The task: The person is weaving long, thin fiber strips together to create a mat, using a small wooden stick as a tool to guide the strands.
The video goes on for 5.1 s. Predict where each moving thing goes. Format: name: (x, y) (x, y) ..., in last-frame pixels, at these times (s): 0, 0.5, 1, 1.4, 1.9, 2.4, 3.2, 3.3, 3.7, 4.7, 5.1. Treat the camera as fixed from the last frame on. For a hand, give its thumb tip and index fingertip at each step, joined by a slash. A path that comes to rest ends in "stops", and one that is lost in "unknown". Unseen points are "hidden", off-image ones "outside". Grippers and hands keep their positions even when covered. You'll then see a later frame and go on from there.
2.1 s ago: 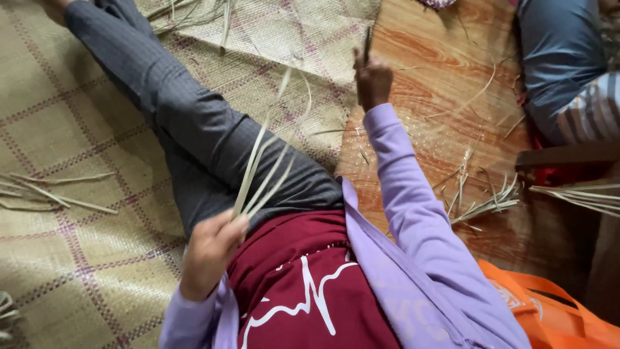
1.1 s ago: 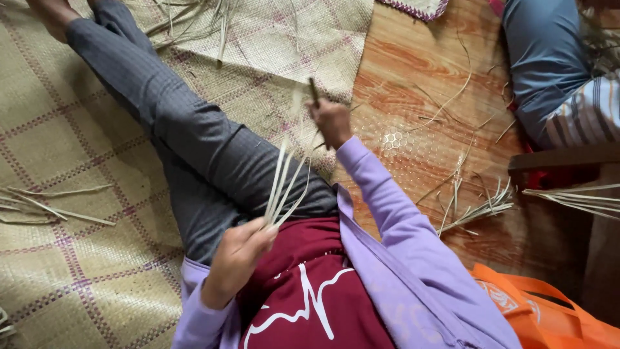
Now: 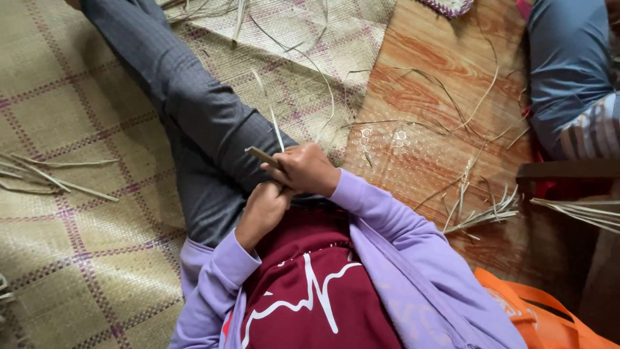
small flat wooden stick: (274, 165) (298, 121) (365, 59) (312, 135) (283, 148) (366, 76) (289, 166) (285, 168) (296, 124) (288, 150) (284, 165)
small bunch of long pale fiber strips: (279, 139) (299, 162) (319, 163) (301, 144) (287, 129) (321, 160) (326, 148) (327, 147) (311, 164) (320, 136) (329, 138)
left hand: (291, 193)/(289, 210) (294, 188)/(295, 207) (284, 218)/(283, 237) (295, 179)/(289, 201) (292, 187)/(291, 204) (289, 216)/(284, 235) (298, 190)/(295, 207) (296, 188)/(293, 208) (295, 184)/(290, 209) (293, 186)/(282, 205) (296, 184)/(282, 202)
right hand: (266, 167)/(285, 169) (287, 123)/(300, 128) (358, 53)/(364, 63) (301, 141)/(316, 151) (273, 149)/(286, 155) (359, 67)/(370, 50) (278, 167)/(297, 173) (277, 171)/(294, 172) (286, 124)/(300, 128) (281, 158)/(293, 164) (276, 165)/(292, 166)

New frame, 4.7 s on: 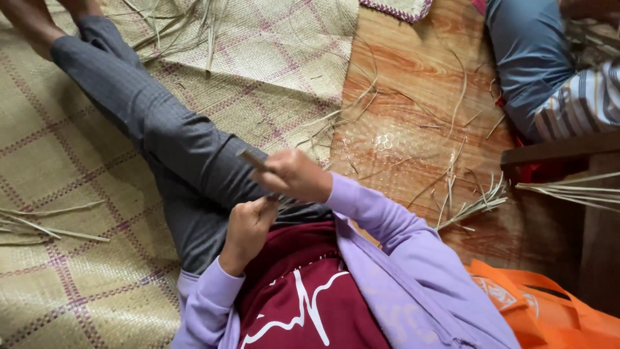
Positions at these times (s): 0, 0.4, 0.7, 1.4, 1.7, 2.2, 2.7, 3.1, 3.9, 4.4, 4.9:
small flat wooden stick: (265, 170) (263, 185) (264, 179) (354, 57) (375, 53) (277, 146) (257, 148) (335, 69) (261, 165) (349, 82) (362, 115)
small bunch of long pale fiber strips: (296, 151) (305, 152) (301, 149) (279, 212) (249, 147) (270, 164) (270, 172) (270, 190) (271, 143) (253, 167) (262, 143)
left hand: (276, 204)/(268, 224) (280, 202)/(268, 220) (278, 200)/(267, 216) (228, 274)/(215, 302) (235, 185)/(246, 179) (268, 181)/(273, 182) (266, 191)/(270, 200) (236, 238)/(242, 254) (268, 192)/(268, 196) (234, 224)/(240, 241) (264, 177)/(269, 192)
right hand: (259, 178)/(273, 183) (254, 187)/(272, 185) (252, 184)/(268, 182) (345, 45)/(351, 51) (373, 39)/(360, 53) (263, 144)/(275, 156) (249, 148)/(257, 149) (325, 63)/(333, 60) (250, 165)/(266, 168) (343, 77)/(350, 86) (357, 102)/(344, 97)

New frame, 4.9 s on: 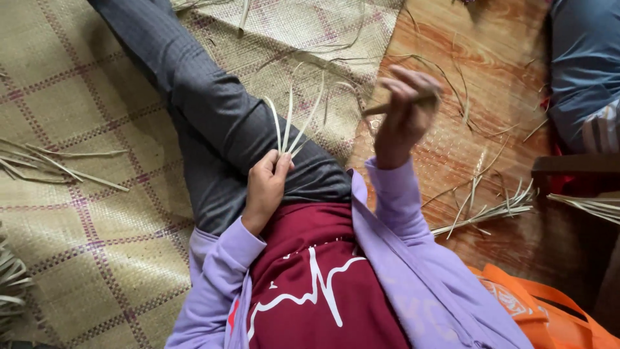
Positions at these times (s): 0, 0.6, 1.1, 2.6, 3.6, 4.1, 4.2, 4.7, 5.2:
small flat wooden stick: (399, 103) (311, 140) (342, 100) (259, 125) (258, 174) (246, 143) (246, 138) (232, 137) (272, 214)
small bunch of long pale fiber strips: (290, 121) (298, 113) (298, 139) (259, 94) (209, 102) (231, 114) (270, 124) (276, 125) (209, 111)
left hand: (288, 156)/(290, 171) (296, 162)/(294, 158) (288, 189)/(288, 203) (243, 126)/(242, 131) (134, 128)/(146, 135) (194, 126)/(204, 135) (210, 127)/(217, 133) (213, 114)/(222, 117) (158, 106)/(170, 109)
right hand: (397, 88)/(382, 83) (302, 135)/(310, 152) (328, 93)/(334, 100) (258, 121)/(258, 147) (256, 169)/(271, 204) (238, 149)/(251, 163) (241, 141)/(249, 153) (222, 136)/(236, 157) (267, 220)/(283, 233)

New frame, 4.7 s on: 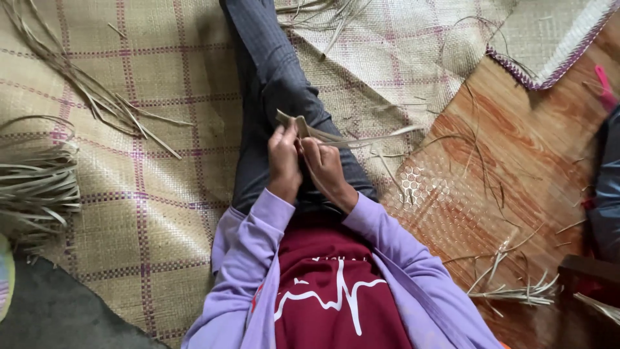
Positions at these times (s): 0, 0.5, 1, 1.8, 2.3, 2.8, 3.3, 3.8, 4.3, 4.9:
small flat wooden stick: (308, 142) (330, 216) (332, 164) (310, 144) (333, 217) (337, 151) (308, 137) (315, 187) (400, 121) (324, 135)
small bunch of long pale fiber strips: (347, 143) (297, 114) (319, 129) (342, 142) (299, 163) (350, 174) (336, 146) (297, 167) (346, 166) (348, 158)
left hand: (295, 118)/(301, 123) (248, 99)/(256, 104) (271, 118)/(279, 123) (294, 119)/(299, 121) (260, 99)/(270, 105) (285, 121)/(293, 121) (293, 129)/(295, 134) (262, 112)/(269, 119) (275, 120)/(284, 126) (298, 132)/(296, 136)
right hand: (302, 138)/(303, 159) (326, 219)/(332, 236) (327, 169)/(336, 178) (305, 140)/(306, 162) (325, 214)/(330, 233) (333, 160)/(329, 155) (301, 139)/(298, 153) (318, 183)/(327, 211) (371, 138)/(384, 124) (320, 136)/(315, 150)

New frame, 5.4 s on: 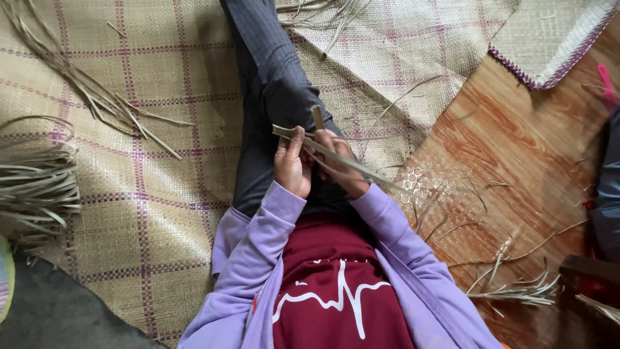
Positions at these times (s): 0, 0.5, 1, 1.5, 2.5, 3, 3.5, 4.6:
small flat wooden stick: (322, 132) (310, 157) (418, 167) (336, 162) (322, 151) (320, 142) (308, 150) (337, 148)
small bunch of long pale fiber strips: (347, 163) (335, 182) (309, 168) (322, 174) (350, 168) (351, 160) (335, 168) (345, 144)
left hand: (298, 132)/(295, 137) (280, 123)/(281, 129) (244, 120)/(243, 131) (273, 126)/(273, 137) (294, 132)/(291, 136) (300, 136)/(296, 140) (293, 125)/(294, 126) (292, 128)/(291, 137)
right hand: (315, 137)/(314, 145) (309, 156)/(311, 175) (417, 177)/(422, 191) (343, 154)/(327, 169) (317, 154)/(316, 159) (309, 149)/(311, 150) (307, 146)/(307, 167) (334, 147)/(333, 170)

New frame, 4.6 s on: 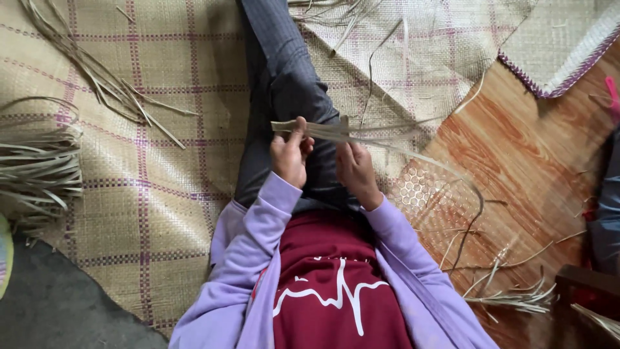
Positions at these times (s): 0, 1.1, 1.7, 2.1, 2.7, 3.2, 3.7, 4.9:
small flat wooden stick: (345, 142) (333, 148) (323, 148) (366, 210) (326, 157) (315, 139) (398, 192) (354, 149)
small bunch of long pale fiber strips: (354, 138) (353, 146) (347, 138) (300, 151) (347, 131) (343, 136) (302, 113) (384, 167)
left hand: (301, 117)/(299, 127) (309, 122)/(305, 128) (307, 118)/(309, 125) (243, 96)/(248, 111) (297, 115)/(300, 121) (303, 125)/(312, 130) (229, 103)/(240, 120) (322, 158)/(316, 155)
right hand: (342, 140)/(339, 163) (329, 149)/(326, 161) (319, 148)/(319, 169) (360, 213)/(363, 236) (312, 161)/(320, 170) (310, 137)/(311, 166) (390, 195)/(400, 211) (342, 143)/(348, 153)

